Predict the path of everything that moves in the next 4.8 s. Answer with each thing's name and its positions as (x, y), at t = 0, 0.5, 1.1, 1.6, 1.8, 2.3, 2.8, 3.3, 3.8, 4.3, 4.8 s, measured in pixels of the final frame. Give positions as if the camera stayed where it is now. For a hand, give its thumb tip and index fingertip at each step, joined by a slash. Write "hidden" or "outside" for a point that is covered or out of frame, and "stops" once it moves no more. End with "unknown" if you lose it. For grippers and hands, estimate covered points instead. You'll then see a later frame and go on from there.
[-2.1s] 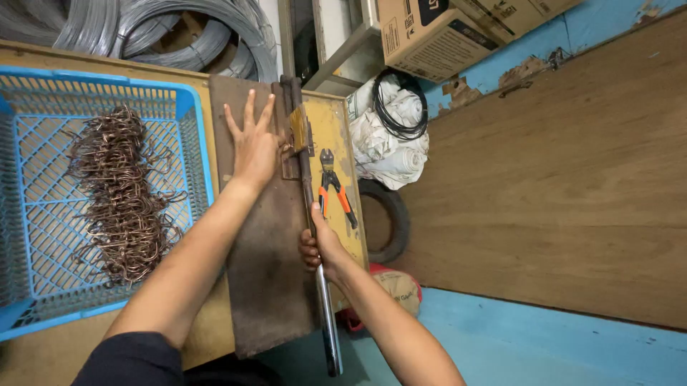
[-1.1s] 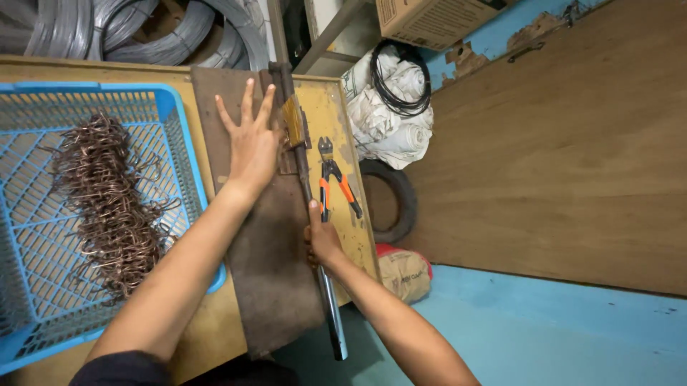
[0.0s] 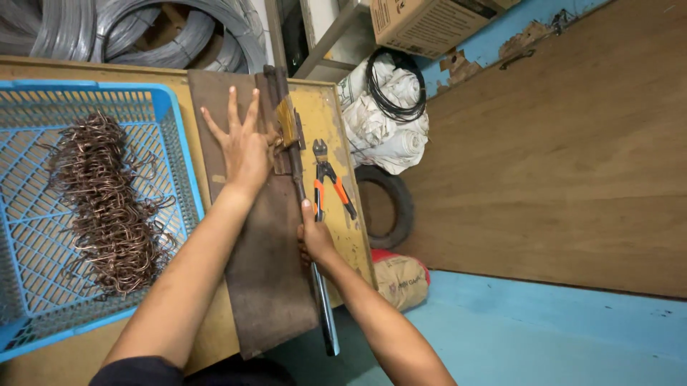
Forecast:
long metal lever of the bending press: (306, 214) (306, 215) (306, 218) (306, 221) (305, 218) (307, 225) (323, 214) (307, 226) (297, 220) stops
small copper wire hook: (278, 140) (279, 144) (279, 142) (278, 142) (277, 143) (278, 145) (279, 163) (257, 189) (159, 211) (115, 234) (113, 228)
left hand: (278, 134)/(276, 132) (273, 142)/(276, 138) (275, 139)/(276, 138) (271, 139)/(271, 134) (273, 142)/(272, 136) (273, 142)/(276, 142) (278, 166)/(277, 161) (247, 189)/(246, 186) (150, 216)/(148, 211) (99, 238)/(97, 233) (94, 235)/(88, 228)
right hand: (301, 202)/(292, 241) (303, 204)/(293, 243) (304, 204)/(298, 244) (305, 204)/(297, 241) (298, 209)/(300, 225) (303, 226)/(317, 230) (318, 215)/(329, 217) (302, 226)/(313, 230) (265, 220)/(271, 208) (137, 240)/(126, 230) (144, 236)/(129, 227)

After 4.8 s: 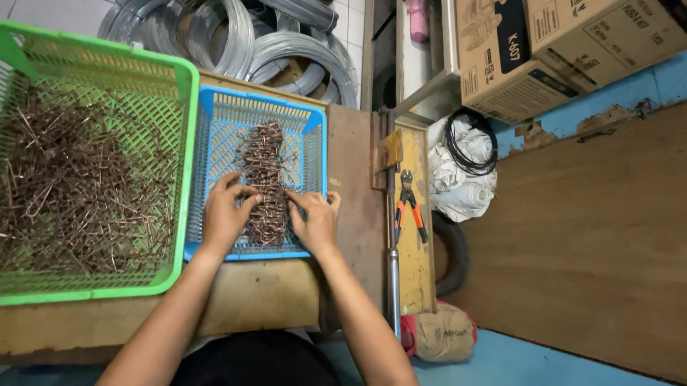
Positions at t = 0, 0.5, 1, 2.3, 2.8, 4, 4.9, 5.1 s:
long metal lever of the bending press: (392, 227) (392, 227) (392, 227) (392, 227) (392, 227) (399, 232) (409, 233) (408, 233)
small copper wire hook: hidden hidden hidden (156, 190) (286, 185) (369, 163) (376, 163) (381, 165)
left hand: (259, 198)/(257, 192) (259, 197)/(258, 194) (156, 218)/(156, 215) (125, 207)/(113, 193) (266, 192)/(270, 187) (360, 163)/(360, 160) (371, 163)/(369, 164) (381, 166)/(379, 168)
right hand: (291, 206)/(285, 196) (292, 210)/(281, 196) (204, 200)/(198, 192) (163, 175)/(165, 177) (295, 185)/(293, 190) (397, 246)/(405, 250) (405, 244)/(413, 248) (404, 243)/(412, 248)

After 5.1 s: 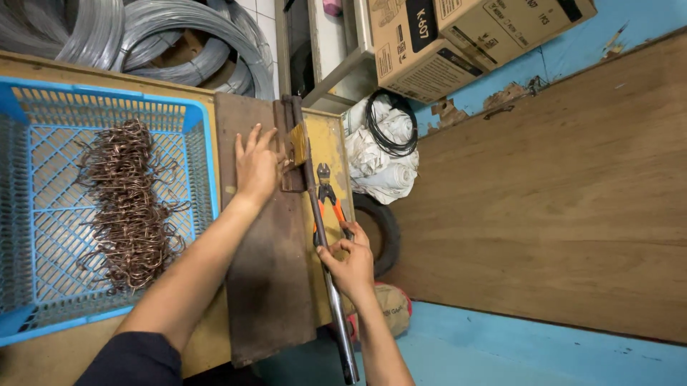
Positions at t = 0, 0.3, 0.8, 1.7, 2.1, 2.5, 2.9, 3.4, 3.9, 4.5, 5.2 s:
long metal lever of the bending press: (322, 238) (316, 245) (315, 235) (314, 229) (309, 226) (311, 226) (309, 227) (309, 228) (308, 228) (310, 232) (331, 218)
small copper wire hook: (288, 162) (287, 162) (290, 161) (292, 160) (292, 158) (292, 158) (293, 160) (293, 162) (292, 162) (290, 161) (289, 180)
left hand: (288, 163)/(286, 165) (288, 165)/(289, 164) (291, 161)/(290, 162) (290, 162)/(288, 164) (293, 160)/(292, 157) (295, 157)/(291, 152) (297, 157)/(291, 151) (295, 156)/(289, 156) (291, 155)/(290, 157) (294, 160)/(289, 149) (287, 181)/(285, 178)
right hand: (319, 251)/(328, 254) (311, 254)/(321, 256) (302, 233)/(296, 234) (318, 207)/(308, 245) (305, 206)/(293, 246) (308, 208)/(295, 245) (306, 210)/(294, 245) (305, 209)/(293, 247) (301, 207)/(288, 248) (304, 236)/(316, 240) (327, 224)/(337, 227)

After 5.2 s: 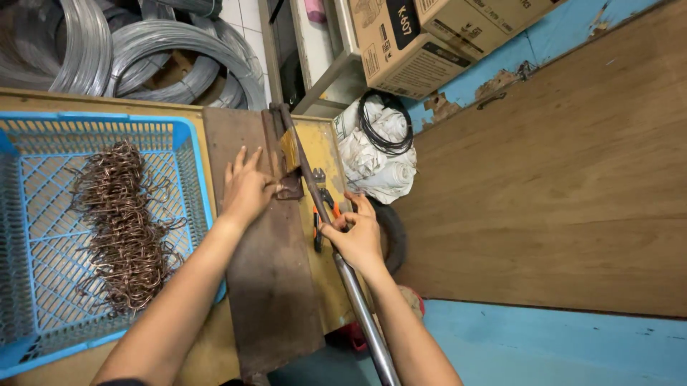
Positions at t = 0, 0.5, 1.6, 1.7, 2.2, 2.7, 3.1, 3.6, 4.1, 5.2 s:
long metal lever of the bending press: (326, 222) (309, 239) stops
small copper wire hook: (282, 188) (242, 196) (118, 185) (118, 185) hidden hidden hidden hidden hidden hidden
small copper wire hook: hidden hidden hidden hidden hidden hidden hidden outside outside (207, 192)
left hand: (281, 189)/(279, 186) (233, 198)/(233, 195) (107, 188)/(104, 184) (104, 188)/(101, 183) (93, 197)/(88, 178) outside outside outside outside (183, 201)/(188, 195)
right hand: (323, 228)/(334, 230) (306, 243)/(317, 244) (133, 190)/(125, 182) (135, 189)/(128, 182) (135, 186)/(120, 174) outside outside outside outside (224, 181)/(227, 180)

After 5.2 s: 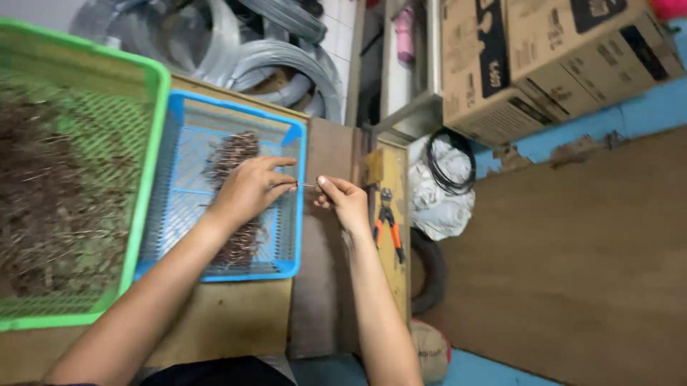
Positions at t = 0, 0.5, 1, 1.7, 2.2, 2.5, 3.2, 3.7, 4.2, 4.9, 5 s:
small copper wire hook: (307, 186) (348, 196) (352, 181) (345, 180) (343, 181) (345, 183) (354, 181) (354, 180) (362, 182) stops
left hand: (291, 188)/(296, 184) (334, 197)/(340, 193) (341, 181)/(341, 176) (335, 177)/(337, 172) (336, 181)/(336, 172) (334, 188)/(333, 185) (346, 179)/(349, 179) (353, 178)/(348, 175) (361, 180)/(362, 186) (368, 172)/(366, 179) (364, 172)/(364, 173)
right hand: (320, 180)/(320, 180) (359, 195)/(356, 197) (368, 244)/(375, 249) (370, 270)/(381, 274) (381, 270)/(390, 272) (379, 271)/(388, 272) (377, 271)/(387, 271) (377, 271)/(386, 271) (367, 268)/(378, 270) (387, 228)/(346, 254) (383, 232)/(351, 264)

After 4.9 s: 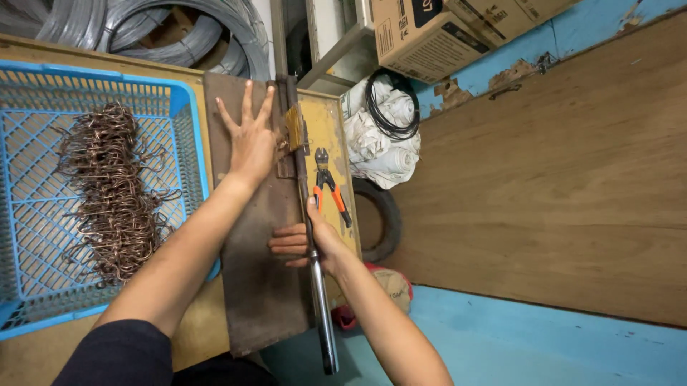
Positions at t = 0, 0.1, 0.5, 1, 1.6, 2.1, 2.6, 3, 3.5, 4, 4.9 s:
long metal lever of the bending press: (310, 225) (310, 224) (308, 221) (307, 212) (305, 210) (305, 211) (304, 218) (304, 221) (327, 218) (329, 219) (298, 216)
small copper wire hook: (282, 145) (281, 145) (286, 140) (286, 142) (284, 143) (284, 141) (283, 144) (281, 144) (281, 149) (284, 175) (130, 159)
left hand: (283, 134)/(284, 142) (280, 133)/(281, 134) (280, 143)/(283, 142) (280, 138)/(283, 137) (282, 139)/(286, 140) (279, 137)/(279, 115) (285, 147)/(279, 136) (283, 146)/(283, 142) (282, 144)/(284, 148) (280, 175)/(276, 171) (117, 157)/(114, 153)
right hand: (315, 196)/(276, 232) (313, 202)/(285, 242) (310, 197)/(301, 238) (302, 198)/(294, 241) (302, 200)/(289, 242) (301, 201)/(288, 241) (304, 216)/(309, 227) (302, 241)/(313, 243) (326, 228)/(336, 230) (325, 233)/(336, 233) (232, 192)/(233, 175)

